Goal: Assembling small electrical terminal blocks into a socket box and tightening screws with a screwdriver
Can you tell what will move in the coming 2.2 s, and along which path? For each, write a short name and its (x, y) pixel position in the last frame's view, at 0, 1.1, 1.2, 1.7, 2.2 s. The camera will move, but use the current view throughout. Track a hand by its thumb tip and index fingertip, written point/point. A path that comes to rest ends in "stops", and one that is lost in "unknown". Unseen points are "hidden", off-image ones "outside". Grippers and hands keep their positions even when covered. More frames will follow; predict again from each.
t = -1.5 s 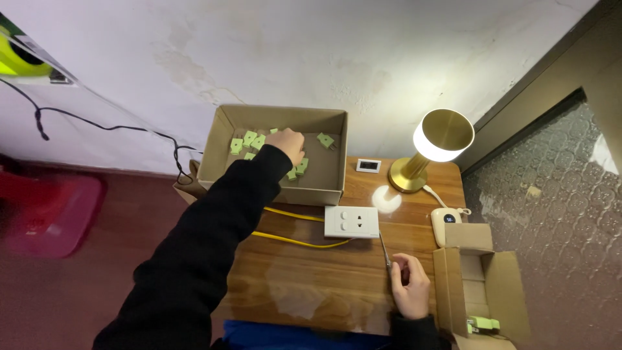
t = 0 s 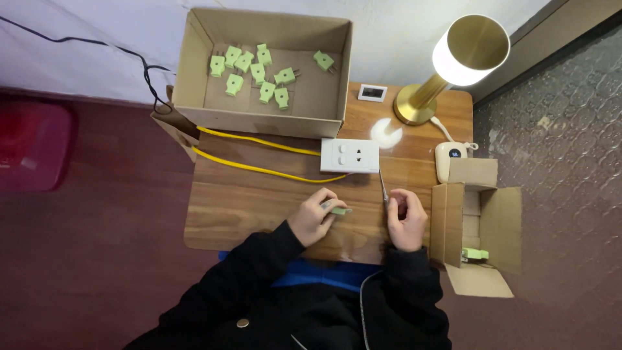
thin clear-handled screwdriver: (384, 191) (384, 191) (384, 191) (401, 189) (374, 198)
right hand: (393, 199)/(392, 192) (392, 204)/(399, 204) (389, 203)/(399, 207) (401, 199)/(411, 205) (367, 198)/(376, 194)

